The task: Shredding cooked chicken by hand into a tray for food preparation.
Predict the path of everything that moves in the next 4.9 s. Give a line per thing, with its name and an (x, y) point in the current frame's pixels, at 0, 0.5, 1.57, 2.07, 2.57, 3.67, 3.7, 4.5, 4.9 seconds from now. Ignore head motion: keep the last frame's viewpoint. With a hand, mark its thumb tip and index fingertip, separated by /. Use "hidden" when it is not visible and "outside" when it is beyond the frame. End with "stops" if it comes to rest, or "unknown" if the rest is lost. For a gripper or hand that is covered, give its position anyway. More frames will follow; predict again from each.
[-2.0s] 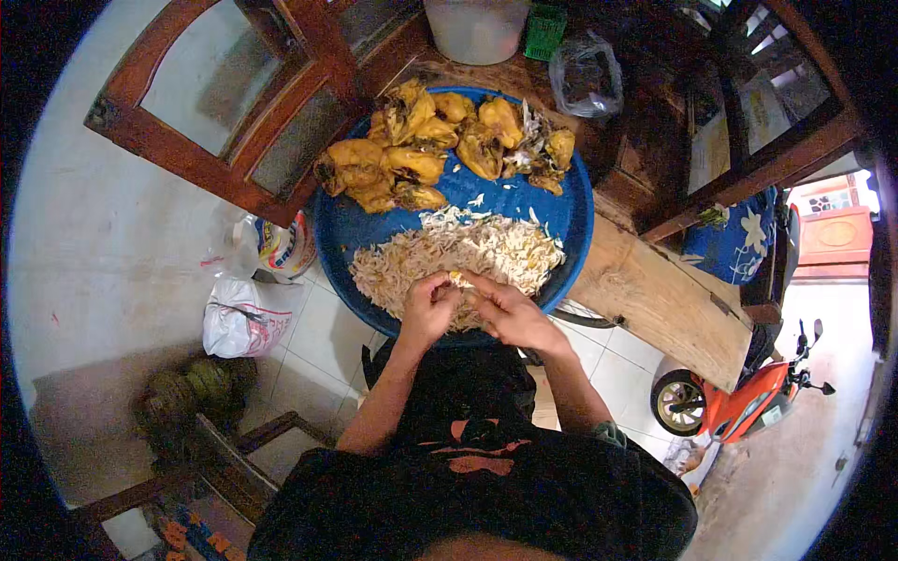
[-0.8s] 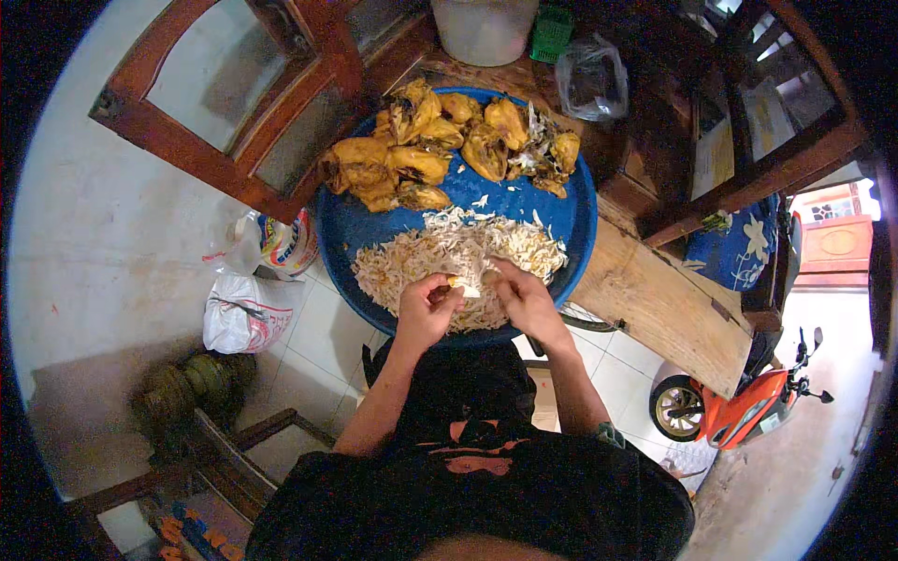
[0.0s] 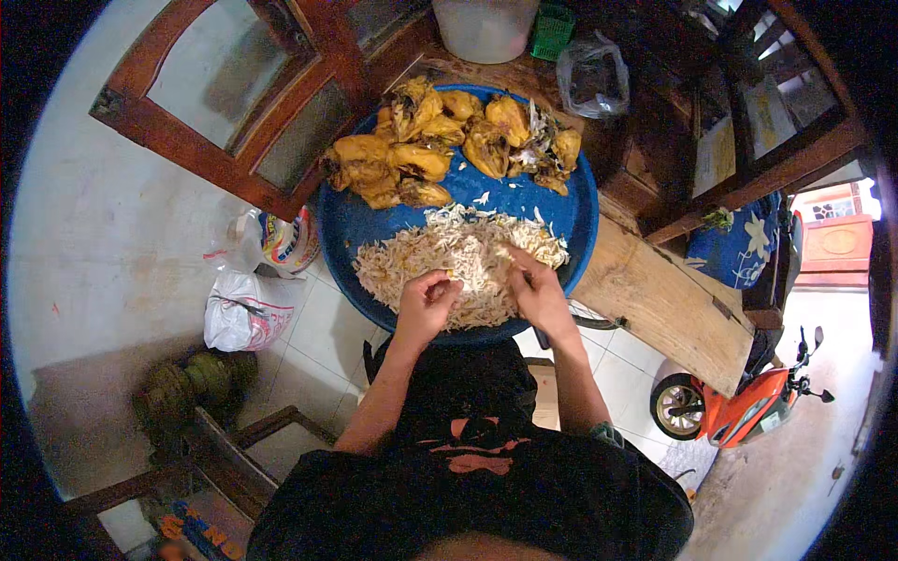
small piece of chicken meat: (455, 279) (464, 286) (463, 286) (473, 280) (464, 284) (476, 284) (475, 285) (481, 278) (493, 279)
left hand: (458, 288)/(456, 289) (458, 293)/(456, 292) (459, 289)/(458, 286) (460, 287)/(465, 293) (468, 294)/(469, 293) (469, 294)/(469, 276) (469, 294)/(470, 276) (478, 286)/(474, 280) (485, 282)/(483, 275)
right hand: (504, 274)/(497, 256) (485, 301)/(470, 282) (490, 295)/(475, 273) (491, 293)/(484, 266) (484, 306)/(474, 281) (502, 302)/(489, 280) (500, 308)/(487, 288) (514, 294)/(503, 272) (509, 299)/(506, 273)

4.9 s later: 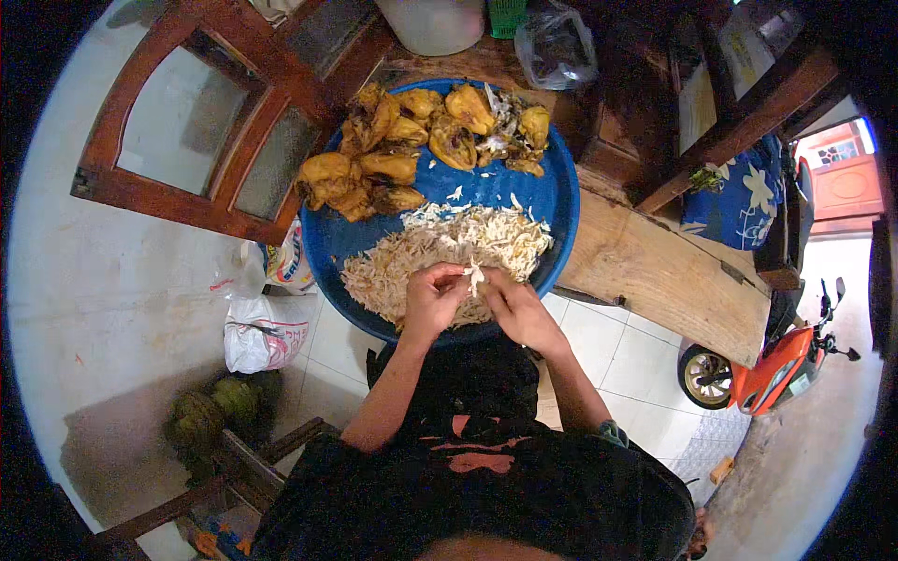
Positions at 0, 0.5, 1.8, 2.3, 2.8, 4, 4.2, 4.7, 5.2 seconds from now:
small black-handled knife: hidden hidden (539, 325) (542, 324) (544, 300) (553, 291) (555, 291) (530, 303) (514, 317)
small piece of chicken meat: (474, 275) (476, 273) (485, 267) (490, 266) hidden hidden hidden hidden hidden
left hand: (468, 278)/(466, 272) (467, 274)/(469, 268) (473, 273)/(474, 264) (486, 271)/(483, 261) (472, 265)/(474, 250) (391, 279)/(382, 248) (410, 272)/(398, 244) (408, 261)/(401, 240) (462, 272)/(462, 267)
right hand: (491, 293)/(486, 268) (489, 291)/(486, 270) (509, 273)/(496, 264) (513, 280)/(501, 262) (531, 267)/(529, 250) (546, 249)/(543, 237) (549, 249)/(544, 236) (506, 263)/(505, 239) (481, 282)/(472, 265)

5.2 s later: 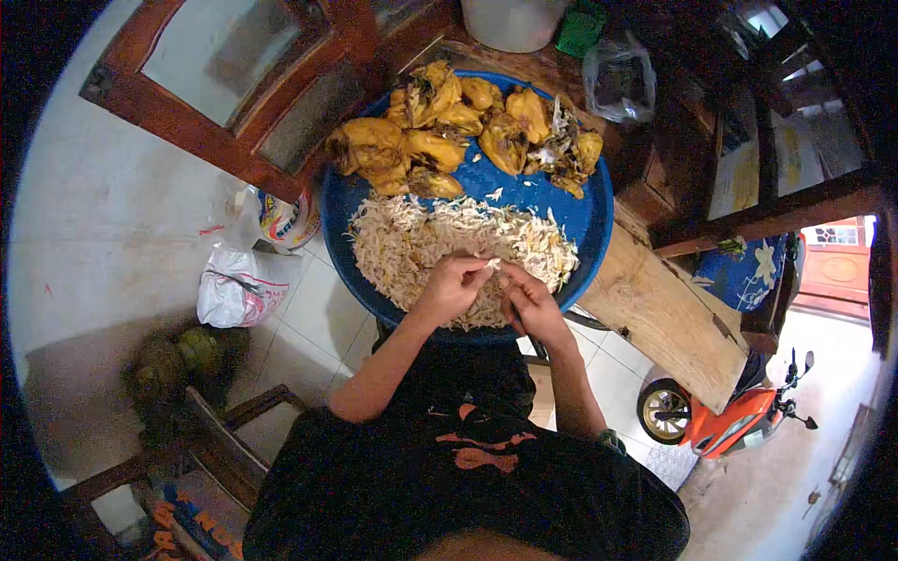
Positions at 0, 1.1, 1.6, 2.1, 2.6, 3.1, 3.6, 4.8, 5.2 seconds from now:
small black-handled knife: (529, 328) (558, 329) (540, 337) (523, 358) (533, 341) (527, 340) (539, 340) (547, 326) (564, 330)
left hand: (487, 274)/(485, 269) (402, 227)/(389, 208) (481, 309)/(475, 289) (476, 302)/(474, 296) (482, 264)/(478, 263) (487, 283)/(486, 278) (499, 275)/(500, 272) (508, 276)/(509, 270) (497, 216)/(492, 209)
right hand: (503, 288)/(496, 269) (552, 289)/(557, 264) (530, 301)/(532, 274) (500, 315)/(494, 297) (521, 302)/(517, 281) (512, 295)/(503, 277) (524, 288)/(517, 271) (542, 280)/(540, 262) (559, 286)/(554, 272)

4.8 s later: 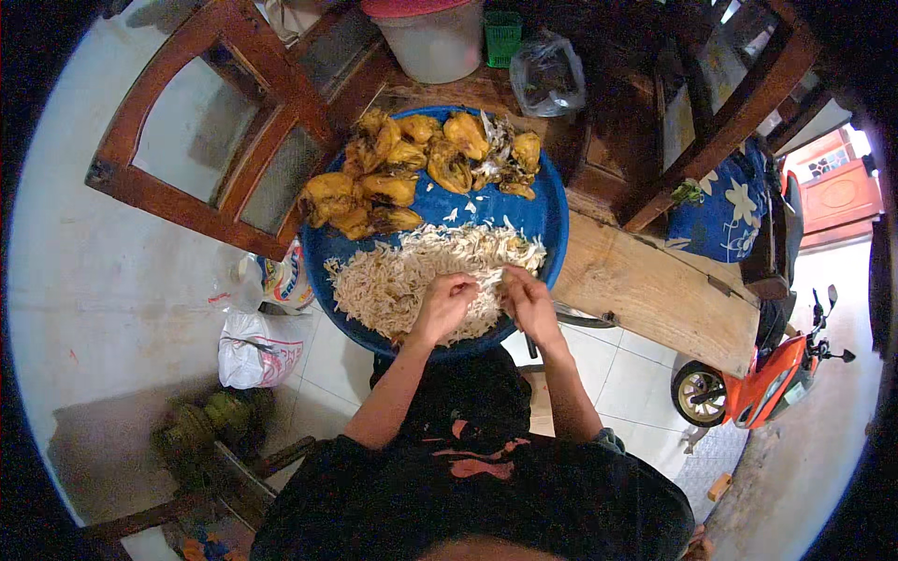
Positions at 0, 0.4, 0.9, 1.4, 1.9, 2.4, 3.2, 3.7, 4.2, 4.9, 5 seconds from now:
small black-handled knife: (525, 328) (543, 328) (553, 318) (542, 330) (536, 333) (540, 329) (523, 338) (517, 346) (535, 336) (521, 343) (517, 351)
left hand: (476, 288)/(478, 283) (458, 236)/(454, 231) (536, 256)/(527, 252) (508, 272)/(508, 266) (499, 275)/(498, 266) (468, 259)/(473, 244) (473, 294)/(473, 285) (469, 294)/(471, 287) (418, 269)/(416, 264) (458, 304)/(459, 293) (460, 302)/(460, 294)
right hand: (508, 284)/(504, 268) (526, 287)/(520, 275) (549, 274)/(548, 260) (529, 283)/(519, 268) (519, 286)/(508, 272) (528, 283)/(521, 269) (499, 299)/(493, 287) (490, 305)/(483, 292) (515, 294)/(515, 270) (482, 299)/(474, 284) (481, 306)/(470, 297)

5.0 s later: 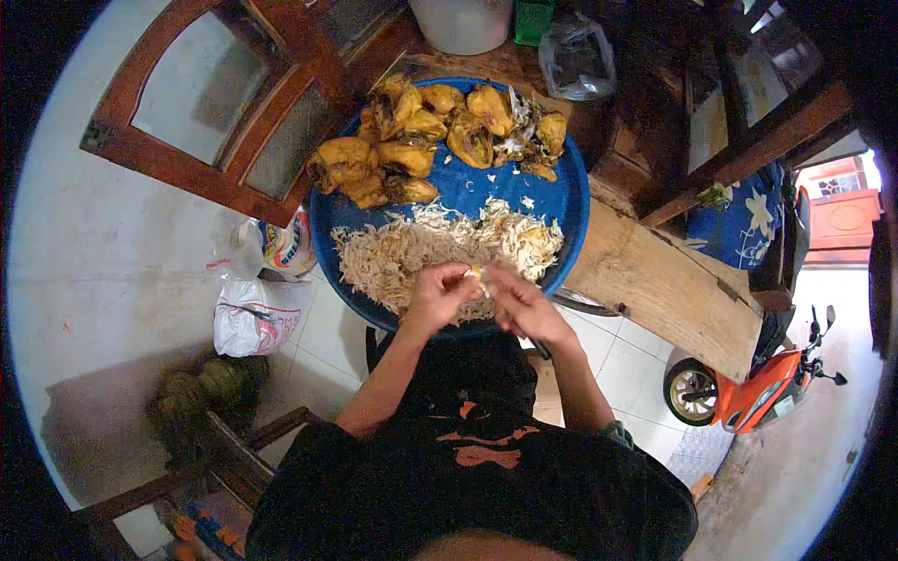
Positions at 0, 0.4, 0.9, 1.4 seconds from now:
right hand: (498, 287)/(486, 276) (502, 289)/(493, 268) (496, 293)/(486, 296) (497, 295)/(489, 286)

